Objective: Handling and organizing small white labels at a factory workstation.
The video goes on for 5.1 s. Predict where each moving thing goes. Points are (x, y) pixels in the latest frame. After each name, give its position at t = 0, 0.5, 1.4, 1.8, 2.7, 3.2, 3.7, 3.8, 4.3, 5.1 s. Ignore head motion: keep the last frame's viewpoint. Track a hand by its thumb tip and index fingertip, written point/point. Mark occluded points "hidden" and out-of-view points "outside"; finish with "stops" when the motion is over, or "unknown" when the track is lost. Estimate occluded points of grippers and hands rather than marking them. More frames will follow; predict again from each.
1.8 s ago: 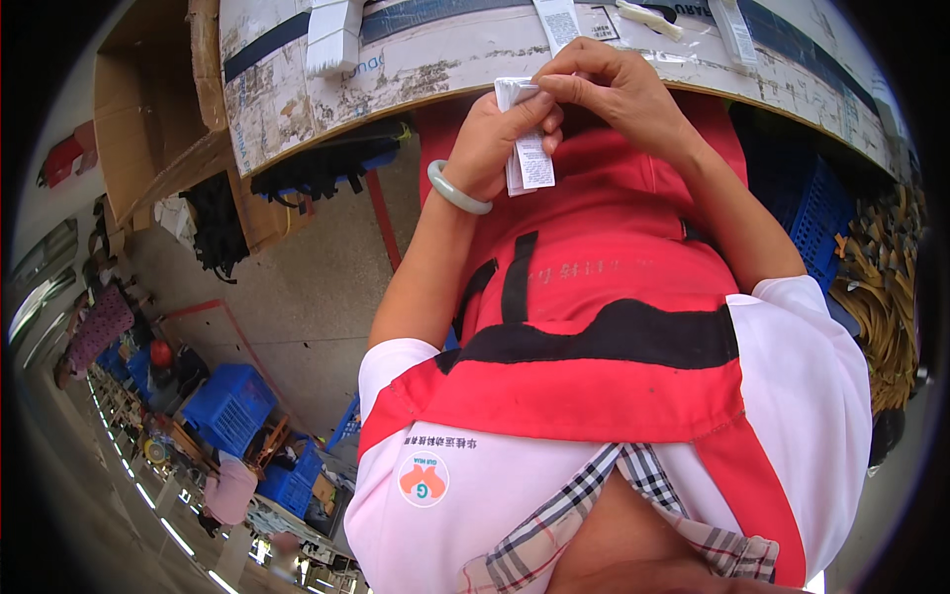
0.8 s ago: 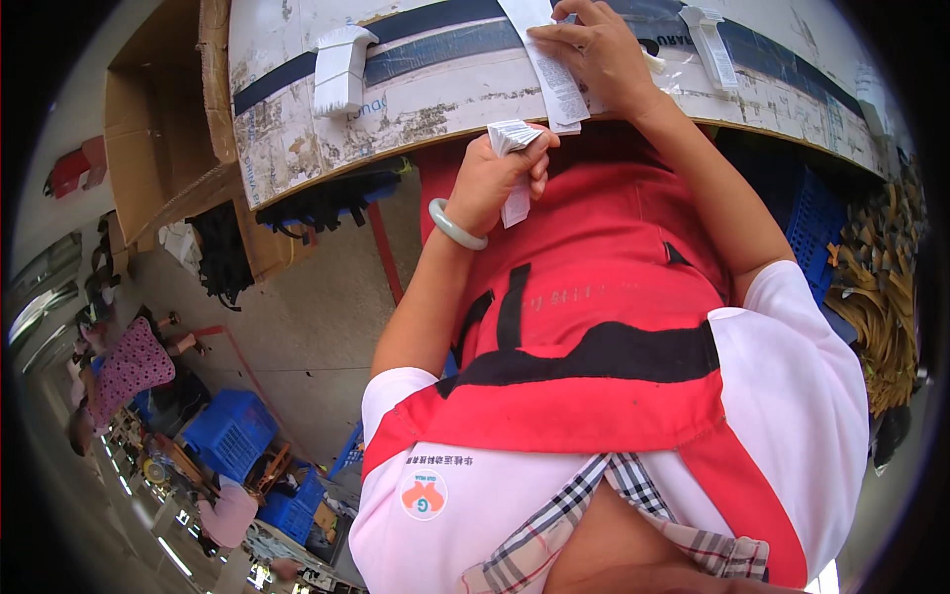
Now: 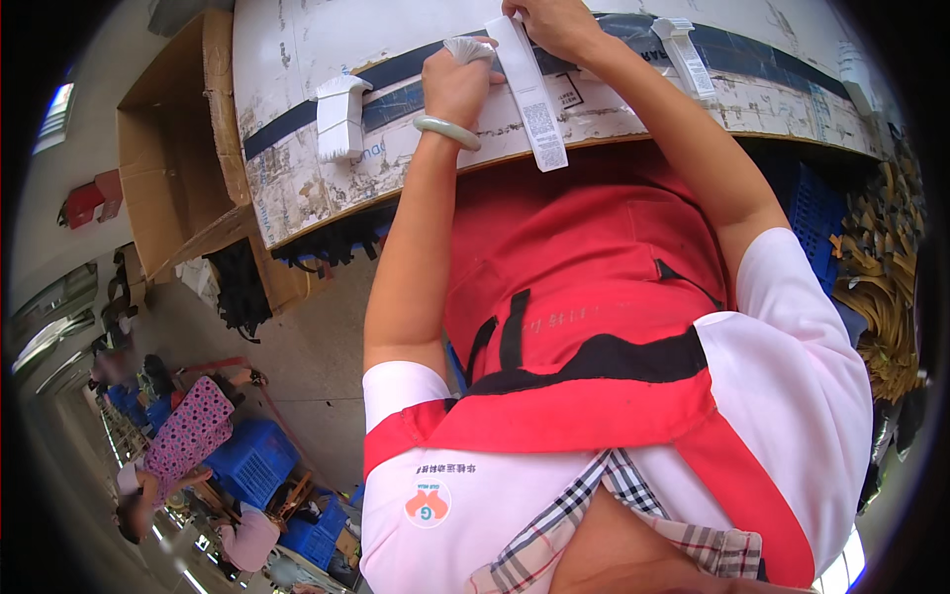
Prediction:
bundle of folded white labels: (469, 50) (468, 76) (478, 117) (486, 97) (487, 160) (490, 177) (504, 186) (500, 173) (483, 161) (490, 179)
stack of long white labels: (528, 92) (530, 102) (530, 102) (531, 108) (522, 114) stops
single white printed label: hidden hidden hidden hidden (529, 150) (548, 215) hidden hidden hidden hidden
single white printed label: hidden hidden hidden hidden hidden hidden hidden hidden (522, 165) (533, 233)
left hand: (484, 54)/(492, 47) (487, 83)/(497, 75) (495, 123)/(504, 109) (504, 108)/(511, 93) (515, 165)/(512, 140) (519, 160)/(529, 160) (525, 159)/(539, 157) (531, 162)/(536, 155) (508, 159)/(510, 146) (505, 153)/(528, 162)
right hand: (522, 12)/(510, 11) (551, 31)/(541, 29) (588, 89)/(583, 78) (560, 105)/(552, 91) (542, 145)/(534, 135) (547, 177)/(546, 177) (538, 102)/(529, 83) (539, 100)/(535, 87) (541, 149)/(533, 141) (533, 187)/(535, 190)

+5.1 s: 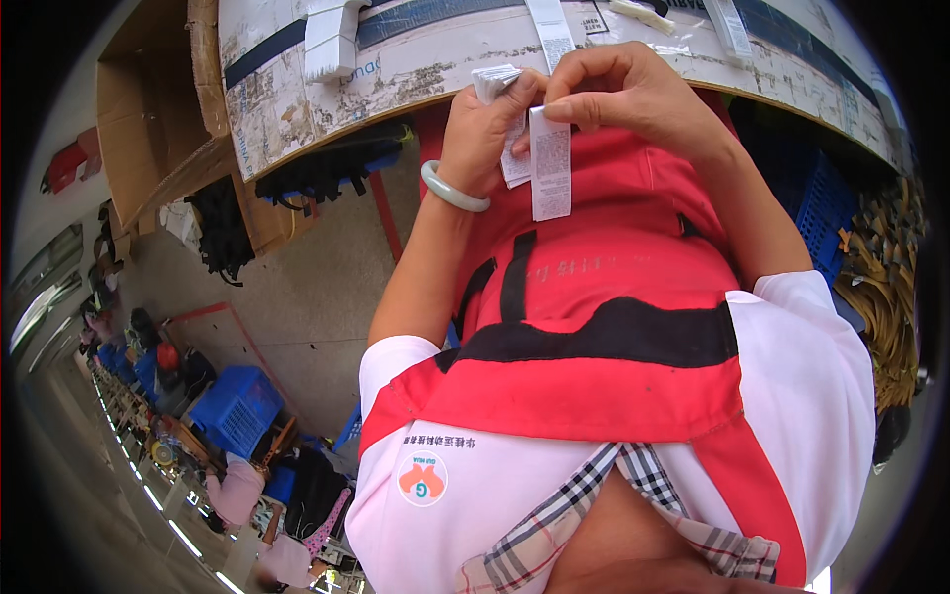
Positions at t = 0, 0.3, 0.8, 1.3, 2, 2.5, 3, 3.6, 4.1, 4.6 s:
bundle of folded white labels: (502, 101) (522, 125) (488, 74) (495, 83) (493, 90) (499, 94) (520, 127) (491, 72) (489, 82) (493, 84)
single white printed label: (551, 163) (531, 147) hidden hidden hidden hidden hidden hidden hidden hidden
single white printed label: hidden hidden (559, 69) (549, 81) (550, 107) (555, 117) (537, 154) hidden hidden hidden
left hand: (523, 73)/(547, 87) (536, 88)/(555, 101) (531, 72)/(524, 54) (533, 82)/(531, 66) (529, 88)/(530, 73) (534, 89)/(537, 82) (534, 89)/(556, 98) (523, 70)/(521, 54) (530, 80)/(526, 64) (535, 83)/(530, 71)
right hand: (555, 110)/(556, 116) (551, 77)/(542, 75) (559, 36)/(558, 29) (564, 70)/(555, 64) (558, 83)/(553, 76) (559, 95)/(560, 97) (556, 45)/(551, 36) (554, 61)/(544, 49) (557, 71)/(550, 63) (557, 75)/(550, 70)

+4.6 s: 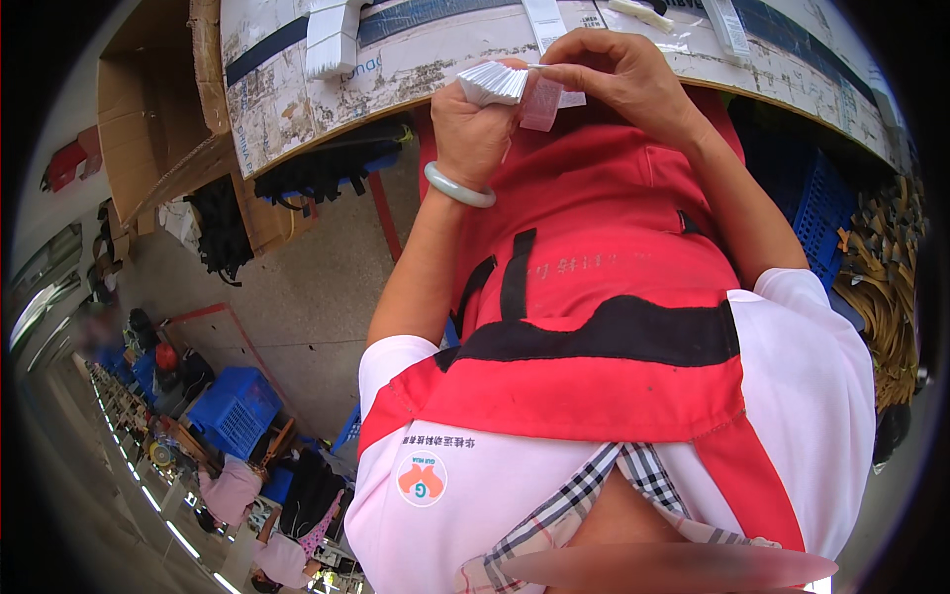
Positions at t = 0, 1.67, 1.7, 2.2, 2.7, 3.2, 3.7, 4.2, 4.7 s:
bundle of folded white labels: (491, 83) (520, 134) (520, 134) (521, 146) (527, 149) (538, 155) (534, 158) (551, 154) (501, 80)
single white printed label: (540, 99) (532, 163) (532, 163) hidden hidden hidden hidden hidden hidden
left hand: (532, 82)/(528, 70) (558, 124)/(554, 106) (558, 124)/(554, 106) (548, 117)/(551, 125) (558, 134)/(566, 145) (567, 140)/(581, 152) (564, 140)/(564, 148) (587, 165)/(592, 169) (521, 89)/(531, 71)
right hand: (554, 74)/(548, 69) (545, 98)/(546, 90) (545, 98)/(547, 91) (546, 105)/(550, 97) (553, 126)/(543, 105) (558, 102)/(555, 103) (551, 181)/(531, 115) (591, 78)/(591, 66) (609, 39)/(601, 26)

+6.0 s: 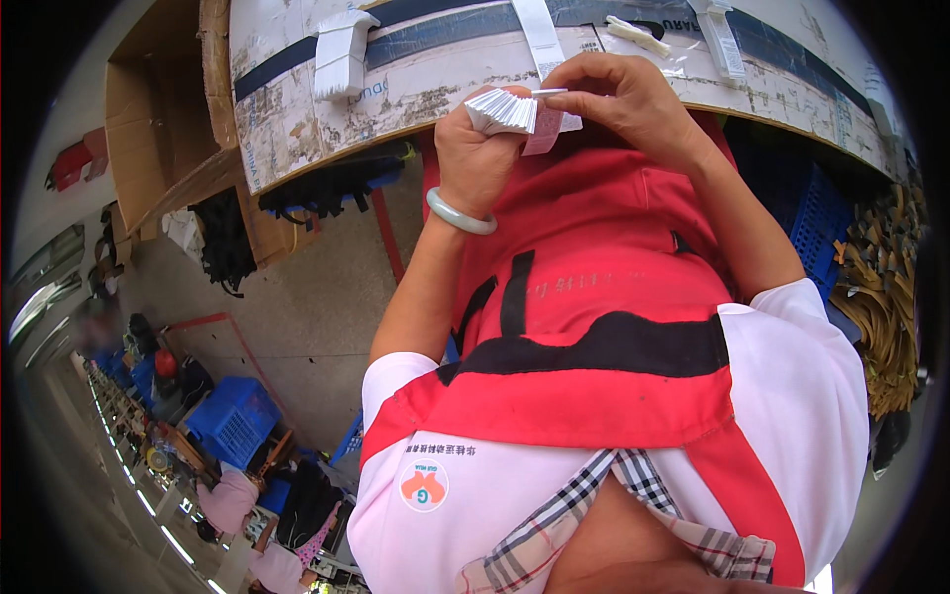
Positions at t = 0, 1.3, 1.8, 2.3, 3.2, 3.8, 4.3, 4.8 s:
bundle of folded white labels: (500, 111) (520, 156) (514, 123) (483, 96) (490, 112) (495, 118) (503, 121) (515, 151)
single white printed label: (545, 122) (530, 158) hidden hidden hidden hidden hidden hidden
single white printed label: hidden hidden hidden (547, 85) (536, 133) (542, 138) (551, 149) (528, 174)
left hand: (531, 121)/(531, 100) (491, 92)/(563, 125) (541, 110)/(549, 111) (520, 85)/(515, 76) (525, 109)/(523, 96) (526, 122)/(529, 106) (536, 119)/(537, 112) (534, 117)/(551, 126)
right hand: (557, 101)/(551, 91) (545, 112)/(540, 117) (556, 52)/(554, 40) (550, 56)/(548, 48) (548, 106)/(548, 102) (554, 109)/(551, 104) (556, 118)/(557, 116) (547, 61)/(540, 49)

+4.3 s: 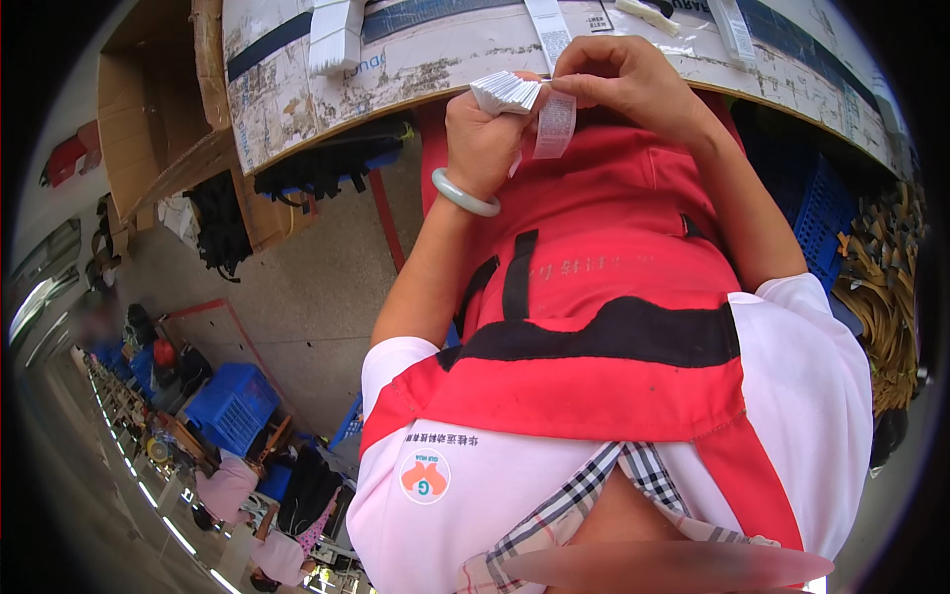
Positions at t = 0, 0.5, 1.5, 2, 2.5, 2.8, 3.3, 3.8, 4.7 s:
bundle of folded white labels: (505, 94) (517, 125) (493, 88) (501, 87) (519, 130) (514, 128) (534, 153) (513, 125) (494, 75)
single white printed label: (555, 123) (531, 149) hidden hidden hidden hidden hidden hidden hidden
single white printed label: hidden hidden (543, 97) (553, 109) (531, 152) hidden hidden hidden hidden
left hand: (540, 92)/(540, 85) (538, 90)/(556, 99) (521, 94)/(520, 66) (529, 92)/(532, 80) (536, 90)/(551, 101) (548, 106)/(550, 110) (578, 151)/(574, 156) (545, 112)/(554, 114) (532, 78)/(523, 57)
right hand: (561, 90)/(561, 90) (551, 33)/(544, 21) (553, 73)/(550, 69) (558, 82)/(556, 77) (551, 84)/(540, 74) (536, 147)/(513, 85) (552, 136)/(554, 129) (635, 5)/outside (555, 57)/(546, 46)

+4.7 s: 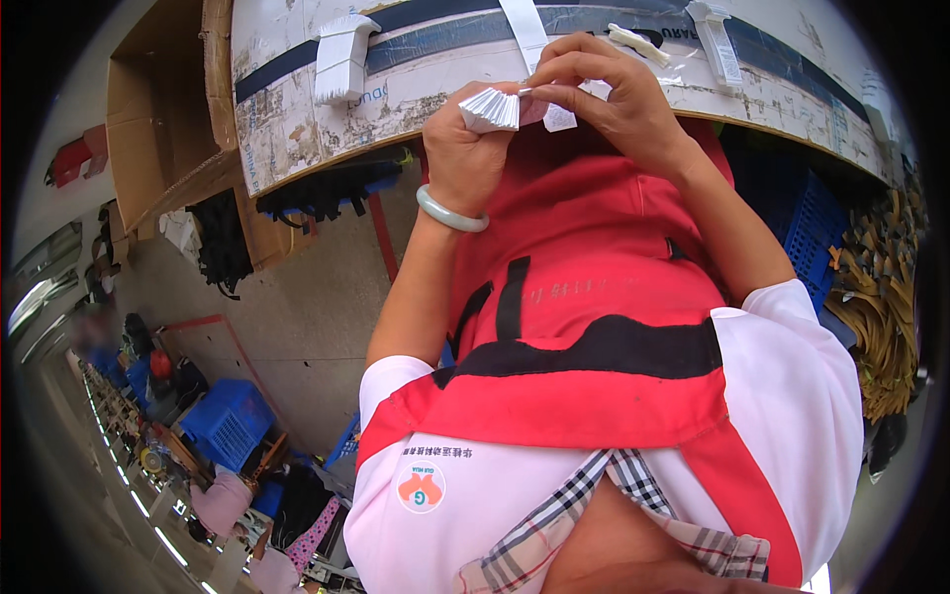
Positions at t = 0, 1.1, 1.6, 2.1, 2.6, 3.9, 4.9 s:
bundle of folded white labels: (490, 110) (509, 154) (468, 116) (482, 119) (488, 129) (518, 186) (538, 186)
single white printed label: (531, 104) (522, 169) hidden hidden hidden hidden hidden
single white printed label: hidden hidden (533, 96) (526, 111) (548, 149) hidden hidden
left hand: (526, 113)/(518, 93) (526, 120)/(546, 126) (510, 105)/(509, 97) (518, 116)/(512, 98) (523, 117)/(524, 110) (547, 173)/(550, 166) (576, 179)/(575, 191)
right hand: (547, 93)/(538, 82) (534, 110)/(533, 110) (539, 66)/(540, 57) (544, 101)/(538, 91) (551, 131)/(550, 132) (546, 189)/(524, 149) (558, 172)/(549, 165)

